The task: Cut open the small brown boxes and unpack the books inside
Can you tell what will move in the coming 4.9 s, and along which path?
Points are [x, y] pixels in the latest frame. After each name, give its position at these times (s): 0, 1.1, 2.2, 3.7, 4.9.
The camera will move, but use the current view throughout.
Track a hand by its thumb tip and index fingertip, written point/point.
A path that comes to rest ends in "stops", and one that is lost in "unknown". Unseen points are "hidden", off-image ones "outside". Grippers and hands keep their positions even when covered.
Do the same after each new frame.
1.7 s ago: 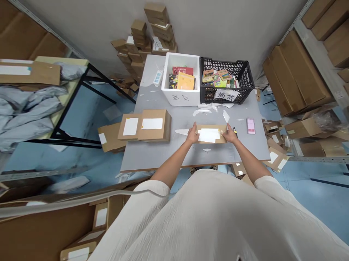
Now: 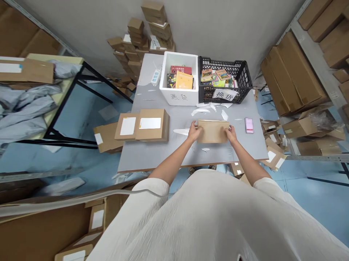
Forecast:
small brown cardboard box: [213, 132] [214, 132] [197, 127] [227, 126] [209, 126]
left hand: [202, 128]/[195, 121] [209, 136]/[211, 134] [198, 128]/[200, 121] [218, 129]/[221, 124] [197, 126]/[196, 122]

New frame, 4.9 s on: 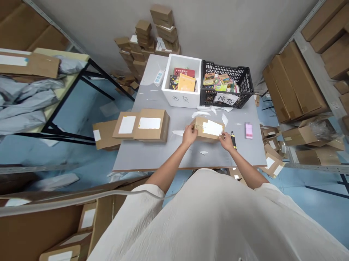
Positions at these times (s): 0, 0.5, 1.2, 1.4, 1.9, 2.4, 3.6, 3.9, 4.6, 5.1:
small brown cardboard box: [209, 129] [218, 133] [217, 134] [216, 133] [215, 134] [216, 133] [219, 132] stops
black and yellow utility knife: [233, 140] [233, 140] [235, 137] [235, 138] [237, 138] [246, 137] [219, 130] [218, 130] [227, 130] [239, 130]
left hand: [196, 129]/[196, 125] [206, 136]/[206, 132] [204, 135]/[203, 133] [203, 135]/[202, 133] [203, 136]/[201, 134] [204, 135]/[203, 133] [210, 140]/[214, 137] [210, 139]/[214, 137] [209, 140]/[213, 137] [209, 140]/[211, 137]
right hand: [219, 137]/[220, 133] [234, 138]/[233, 136] [230, 147]/[232, 144] [231, 147]/[232, 144] [233, 148]/[233, 143] [241, 144]/[241, 143] [220, 132]/[218, 131] [220, 132]/[218, 131] [228, 132]/[227, 132] [238, 132]/[236, 131]

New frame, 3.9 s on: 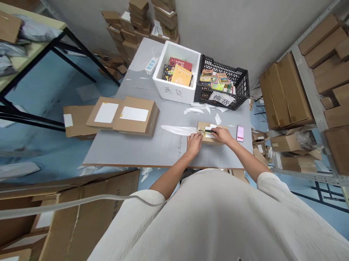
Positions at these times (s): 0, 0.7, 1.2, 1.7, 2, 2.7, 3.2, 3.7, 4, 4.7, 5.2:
black and yellow utility knife: [210, 131] [220, 132] [234, 134] [250, 137] [250, 141] [249, 136] [243, 135] [246, 139] [246, 141] [247, 143] [248, 140]
left hand: [201, 140]/[205, 138] [200, 141]/[204, 137] [199, 140]/[202, 137] [201, 141]/[204, 136] [215, 141]/[218, 134] [216, 143]/[219, 136] [216, 144]/[219, 136] [216, 144]/[218, 137] [216, 143]/[219, 136] [217, 143]/[219, 135] [216, 134]/[220, 126]
right hand: [212, 133]/[210, 132] [220, 134]/[219, 134] [230, 135]/[228, 134] [242, 139]/[240, 138] [241, 143]/[239, 140] [238, 139]/[235, 137] [234, 135]/[230, 134] [235, 140]/[231, 140] [234, 142]/[232, 143] [234, 144]/[233, 146] [236, 143]/[232, 141]

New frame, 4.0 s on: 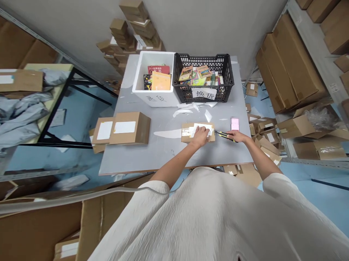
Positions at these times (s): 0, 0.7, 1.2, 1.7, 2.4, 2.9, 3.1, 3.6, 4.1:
black and yellow utility knife: [225, 136] [224, 138] [226, 135] [221, 135] [229, 128] [206, 122] [205, 123] [210, 131] [218, 125]
left hand: [207, 141]/[209, 133] [207, 140]/[209, 132] [205, 131]/[208, 122] [205, 133]/[208, 123] [206, 133]/[209, 124] [200, 141]/[201, 133] [198, 140]/[198, 132] [196, 131]/[197, 127] [205, 140]/[210, 127]
right hand: [226, 136]/[225, 138] [224, 139]/[225, 141] [226, 137]/[223, 135] [223, 138]/[220, 132] [229, 131]/[230, 126] [207, 126]/[207, 121] [207, 127]/[207, 123] [210, 134]/[211, 131] [215, 126]/[217, 126]

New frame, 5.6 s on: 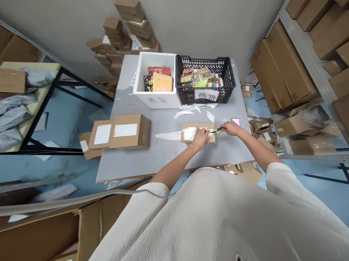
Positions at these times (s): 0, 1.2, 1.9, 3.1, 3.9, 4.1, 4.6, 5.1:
black and yellow utility knife: [218, 130] [222, 133] [220, 138] [216, 133] [220, 126] [218, 128] [216, 131] [221, 129]
left hand: [207, 142]/[209, 134] [204, 133]/[208, 125] [204, 135]/[209, 123] [197, 140]/[193, 129] [193, 135]/[189, 125] [192, 137]/[187, 123] [191, 141]/[187, 128] [190, 138]/[187, 129]
right hand: [222, 129]/[220, 130] [225, 135]/[223, 135] [222, 141]/[219, 135] [215, 137]/[216, 133] [218, 129]/[220, 128] [216, 131]/[218, 131] [215, 135]/[217, 135] [218, 132]/[221, 131]

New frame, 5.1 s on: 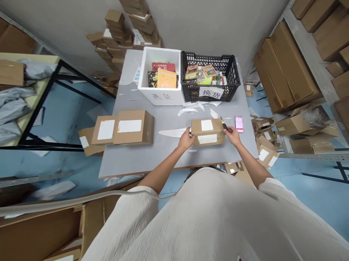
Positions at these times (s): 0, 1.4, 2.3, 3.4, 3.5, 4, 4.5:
black and yellow utility knife: [225, 127] [206, 123] [205, 123] [222, 123] [228, 122] [237, 124] [234, 132]
left hand: [195, 135]/[191, 126] [198, 140]/[202, 129] [198, 140]/[201, 130] [200, 138]/[200, 128] [199, 138]/[200, 128] [201, 136]/[199, 126] [215, 134]/[216, 127]
right hand: [223, 129]/[225, 129] [204, 125]/[204, 125] [205, 124]/[203, 124] [222, 125]/[222, 125] [228, 125]/[227, 126] [240, 125]/[239, 126] [235, 132]/[236, 135]

